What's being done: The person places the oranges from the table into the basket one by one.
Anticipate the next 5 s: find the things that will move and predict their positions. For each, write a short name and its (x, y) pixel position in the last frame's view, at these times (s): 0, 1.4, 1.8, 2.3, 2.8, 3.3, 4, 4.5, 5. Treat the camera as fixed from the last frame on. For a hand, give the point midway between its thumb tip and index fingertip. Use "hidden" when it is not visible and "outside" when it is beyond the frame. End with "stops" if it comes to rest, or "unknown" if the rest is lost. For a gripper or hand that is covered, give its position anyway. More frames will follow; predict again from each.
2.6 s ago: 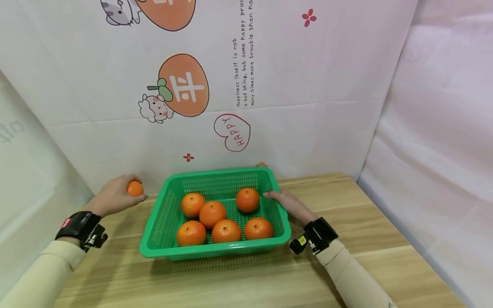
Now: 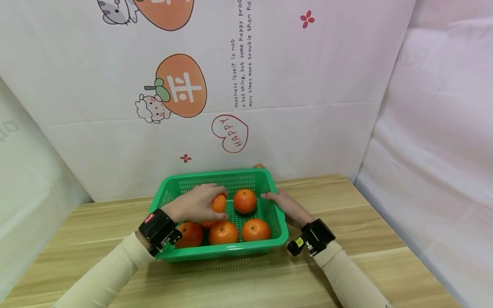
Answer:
orange: (217, 204) (235, 203) (239, 206) (238, 206) (236, 209) (236, 210) (236, 212) (236, 213) (232, 213)
left hand: (233, 210) (251, 207) (254, 210) (252, 212) (251, 214) (250, 214) (249, 218) (250, 217) (239, 202)

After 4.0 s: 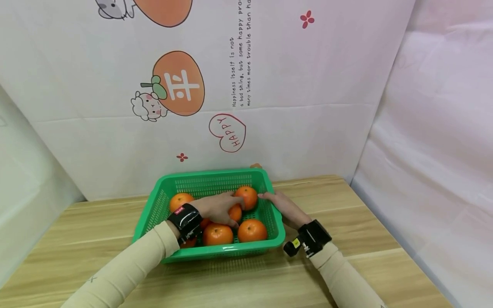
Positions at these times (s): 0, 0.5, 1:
left hand: (246, 219) (247, 218) (236, 202)

